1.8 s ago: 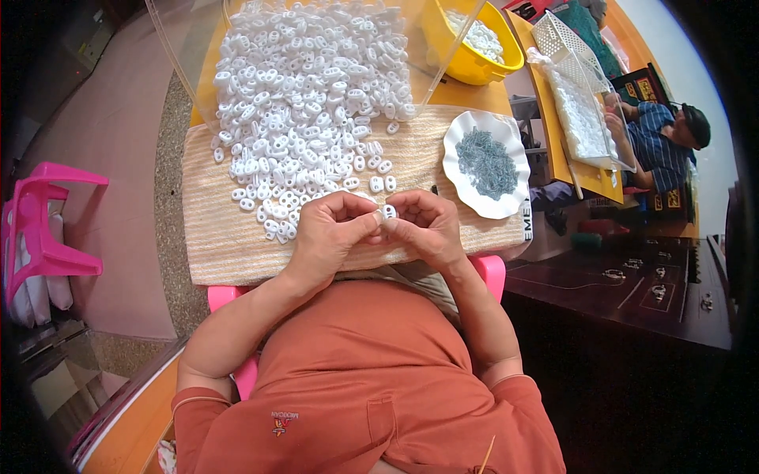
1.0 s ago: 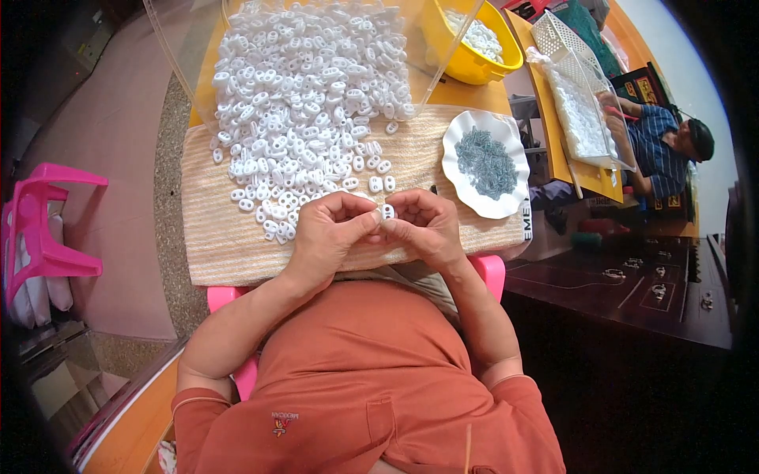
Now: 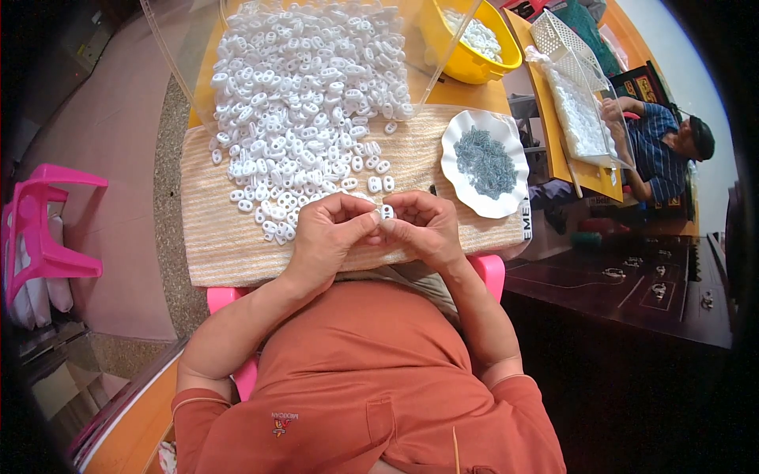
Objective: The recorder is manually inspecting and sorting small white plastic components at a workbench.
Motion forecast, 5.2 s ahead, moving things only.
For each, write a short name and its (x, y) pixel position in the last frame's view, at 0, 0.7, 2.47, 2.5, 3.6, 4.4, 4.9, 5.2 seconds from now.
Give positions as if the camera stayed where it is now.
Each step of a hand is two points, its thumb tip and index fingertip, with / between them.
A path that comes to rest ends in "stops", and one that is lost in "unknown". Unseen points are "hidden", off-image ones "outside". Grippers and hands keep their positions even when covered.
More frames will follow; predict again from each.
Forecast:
left hand: (374, 213)/(375, 211) (375, 216)/(378, 212) (383, 224)/(379, 225) (383, 225)/(378, 226) (382, 218)/(380, 224) (388, 229)/(387, 228) unknown
right hand: (387, 223)/(384, 204) (389, 224)/(383, 205) (393, 238)/(390, 214) (392, 239)/(390, 215) (391, 238)/(387, 217) (497, 79)/(499, 77) (406, 152)/(397, 131) (394, 154)/(392, 139)

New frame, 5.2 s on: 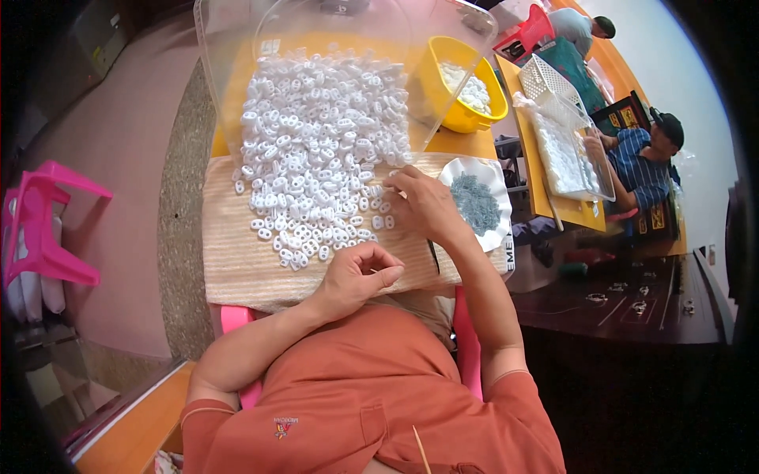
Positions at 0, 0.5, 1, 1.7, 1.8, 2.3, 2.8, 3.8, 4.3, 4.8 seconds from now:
right hand: (395, 196)/(393, 183) (389, 208)/(390, 202) (373, 209)/(377, 197) (384, 180)/(381, 165) (379, 182)/(376, 167) (382, 195)/(375, 177) (386, 176)/(376, 163) (368, 208)/(361, 191) (365, 203)/(353, 188) (368, 204)/(356, 193)

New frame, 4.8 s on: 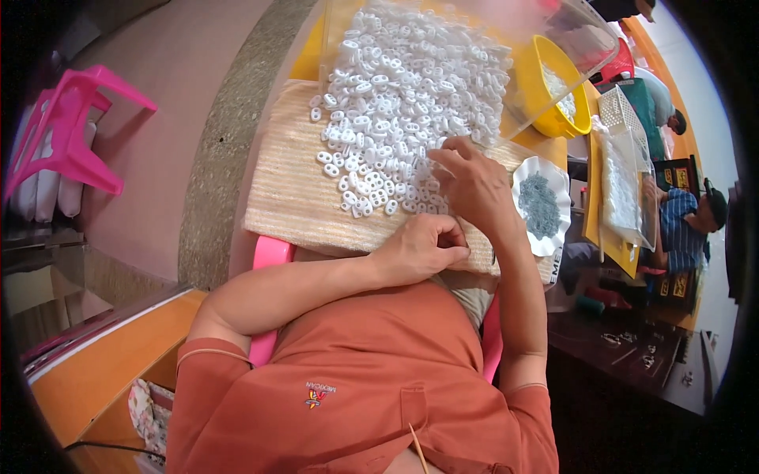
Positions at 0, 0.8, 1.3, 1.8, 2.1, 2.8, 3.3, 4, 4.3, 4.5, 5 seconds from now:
left hand: (465, 251)/(458, 251) (464, 260)/(458, 247) (464, 266)/(461, 252) (461, 268)/(459, 254) (464, 265)/(464, 250) (462, 265)/(457, 257) (457, 260)/(452, 257) (457, 207)/(458, 199) (432, 212)/(432, 204) (402, 235)/(401, 227) (416, 219)/(418, 207)
right hand: (445, 172)/(437, 157) (369, 207)/(373, 207) (373, 211)/(377, 210) (374, 207)/(367, 197) (370, 203)/(368, 194) (430, 167)/(432, 163) (481, 188)/(485, 184) (496, 190)/(500, 184) (495, 197)/(499, 191) (491, 207)/(495, 202) (466, 221)/(468, 210)

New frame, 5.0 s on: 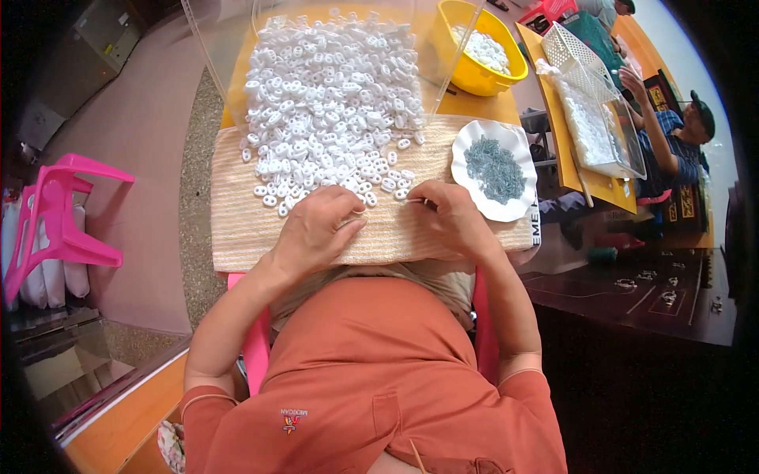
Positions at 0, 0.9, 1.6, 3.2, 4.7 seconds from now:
left hand: (359, 223)/(357, 210) (381, 223)/(384, 206) (384, 211)/(387, 195) (371, 201)/(375, 195) (361, 191)/(363, 187)
right hand: (415, 209)/(415, 198) (414, 203)/(410, 194) (413, 199)/(414, 191) (385, 213)/(388, 198) (498, 71)/(503, 59)

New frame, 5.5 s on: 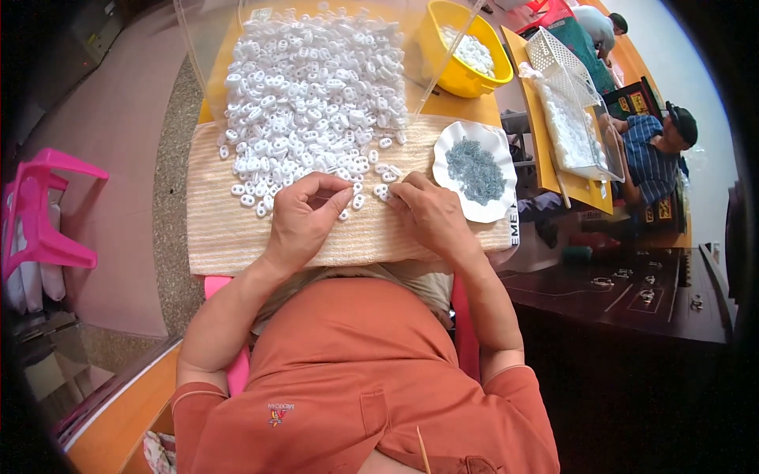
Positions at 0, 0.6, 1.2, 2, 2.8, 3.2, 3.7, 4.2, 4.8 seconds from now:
white oval plastic component: (343, 213) (350, 210) (382, 224) (373, 222) (372, 229) (374, 231) (376, 233) (379, 234) (380, 238)
left hand: (348, 193)/(348, 190) (361, 208)/(362, 197) (380, 218)/(381, 215) (368, 221)/(366, 217) (367, 224)/(367, 219) (368, 228)/(367, 223) unknown
right hand: (399, 203)/(398, 192) (413, 197)/(411, 191) (391, 232)/(391, 220) (379, 234)/(378, 213) (376, 236)/(377, 222) (440, 205)/(443, 192) (462, 182)/(461, 171) (464, 175)/(458, 170) (459, 176)/(456, 171)

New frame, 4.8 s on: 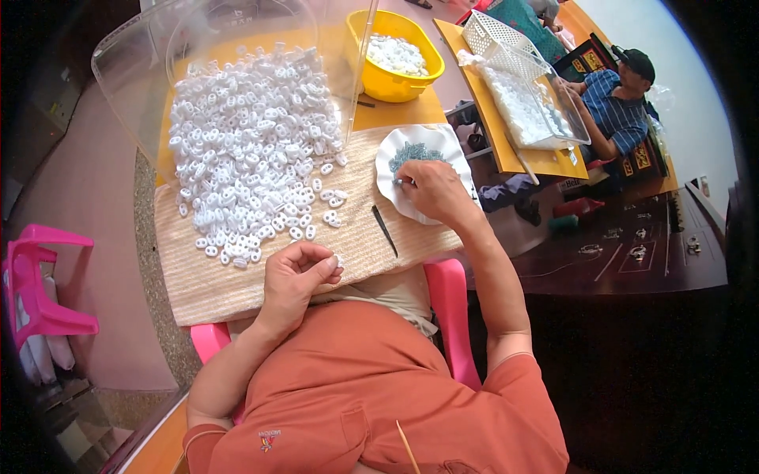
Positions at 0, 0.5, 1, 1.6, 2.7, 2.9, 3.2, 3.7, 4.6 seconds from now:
right hand: (410, 182)/(406, 178) (410, 186)/(406, 183) (408, 185)/(409, 185) (416, 178)/(415, 175) (416, 183)/(417, 180) (419, 181)/(419, 180) (398, 204)/(401, 203) (347, 259)/(352, 255) (350, 244)/(346, 245)

